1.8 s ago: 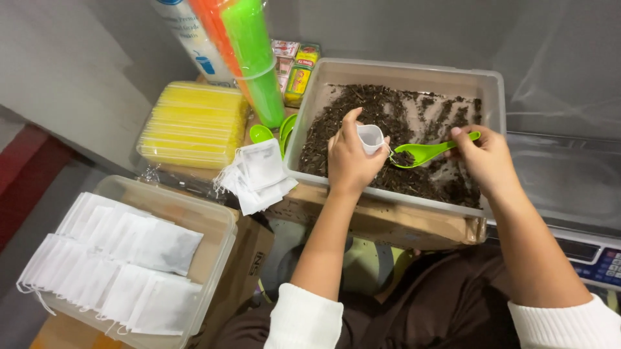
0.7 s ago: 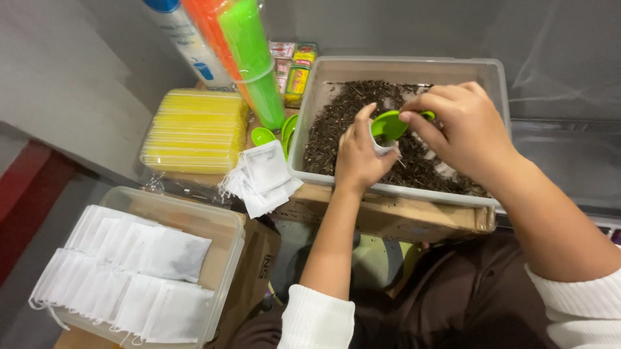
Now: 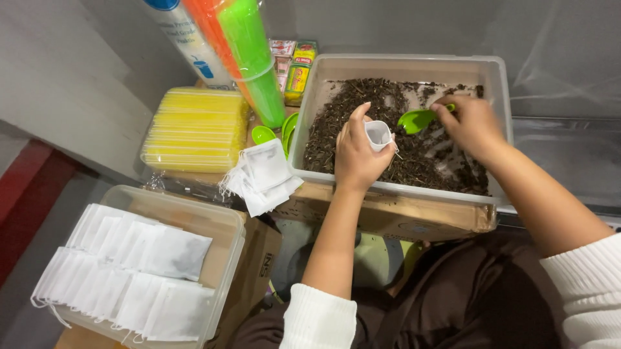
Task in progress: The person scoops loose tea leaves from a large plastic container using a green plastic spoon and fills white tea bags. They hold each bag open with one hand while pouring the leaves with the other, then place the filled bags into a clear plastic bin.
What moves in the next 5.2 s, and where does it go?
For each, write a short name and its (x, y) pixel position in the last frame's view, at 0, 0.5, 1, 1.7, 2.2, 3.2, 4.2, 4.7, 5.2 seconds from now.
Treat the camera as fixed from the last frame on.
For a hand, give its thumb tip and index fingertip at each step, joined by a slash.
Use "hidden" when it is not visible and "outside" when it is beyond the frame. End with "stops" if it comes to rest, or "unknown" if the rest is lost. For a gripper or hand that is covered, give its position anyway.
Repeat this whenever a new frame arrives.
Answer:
green plastic spoon: (426, 117) (434, 116) (432, 112) (409, 115) (411, 115) (413, 113) (463, 116) (461, 176) (452, 168)
white drawstring tea bag: (377, 137) (378, 137) (382, 139) (377, 141) (387, 149) (393, 145) (387, 145) (386, 146) (377, 148)
left hand: (391, 141)/(367, 106) (392, 141)/(368, 106) (398, 147)/(372, 104) (386, 149)/(373, 107) (369, 130)/(372, 111) (369, 126)/(369, 109) (363, 126)/(369, 109) (358, 123)/(362, 107) (349, 123)/(348, 103)
right hand: (437, 108)/(434, 107) (463, 87)/(452, 103) (463, 77)/(448, 94) (424, 83)/(418, 97) (422, 89)/(417, 100) (427, 94)/(422, 100) (495, 104)/(485, 108) (467, 177)/(473, 177) (427, 162)/(429, 159)

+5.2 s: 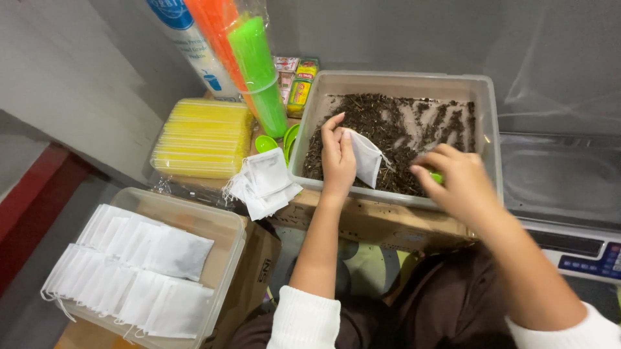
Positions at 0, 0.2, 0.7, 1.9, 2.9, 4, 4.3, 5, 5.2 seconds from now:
white drawstring tea bag: (365, 157) (368, 153) (402, 139) (384, 150) (187, 243) (191, 254) stops
white drawstring tea bag: (268, 172) (268, 172) (268, 172) (268, 172) (268, 172) (268, 172) (262, 173) (312, 177) (354, 151)
left hand: (343, 135)/(342, 117) (345, 132)/(343, 115) (419, 164)/(395, 143) (381, 164)/(368, 144) (206, 290)/(180, 290) (238, 261)/(236, 254) (212, 251)/(220, 243) (285, 169)/(277, 169) (348, 147)/(327, 133)
right hand: (415, 172)/(417, 170) (370, 180)/(380, 161) (390, 161)/(394, 155) (376, 173)/(385, 150) (208, 244)/(185, 221) (281, 195)/(278, 195) (274, 191)/(275, 190) (326, 172)/(323, 171) (368, 184)/(365, 182)

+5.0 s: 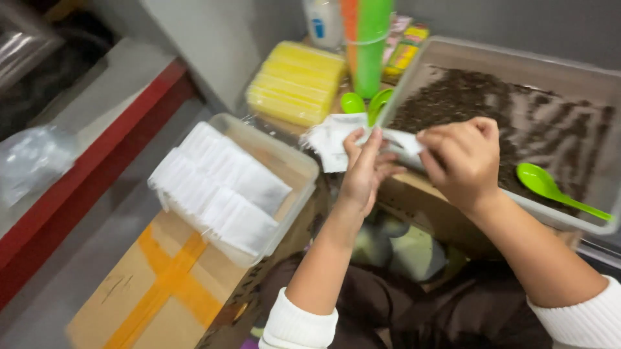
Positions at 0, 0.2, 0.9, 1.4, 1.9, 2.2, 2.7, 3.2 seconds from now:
white drawstring tea bag: (400, 145) (452, 130) (504, 133) (499, 138) (509, 136) (514, 137) (513, 138) (505, 141)
left hand: (378, 130)/(362, 131) (447, 124)/(425, 105) (514, 132)/(513, 124) (512, 131)/(509, 129) (510, 124)/(510, 121) (514, 128)/(520, 121) (513, 138)/(525, 126) (512, 128)/(525, 112)
right hand: (421, 143)/(419, 141) (464, 166)/(460, 164) (536, 130)/(535, 122) (534, 134)/(535, 131) (541, 132)/(544, 133) (534, 132)/(540, 134) (542, 137)/(528, 131) (525, 138)/(523, 136)

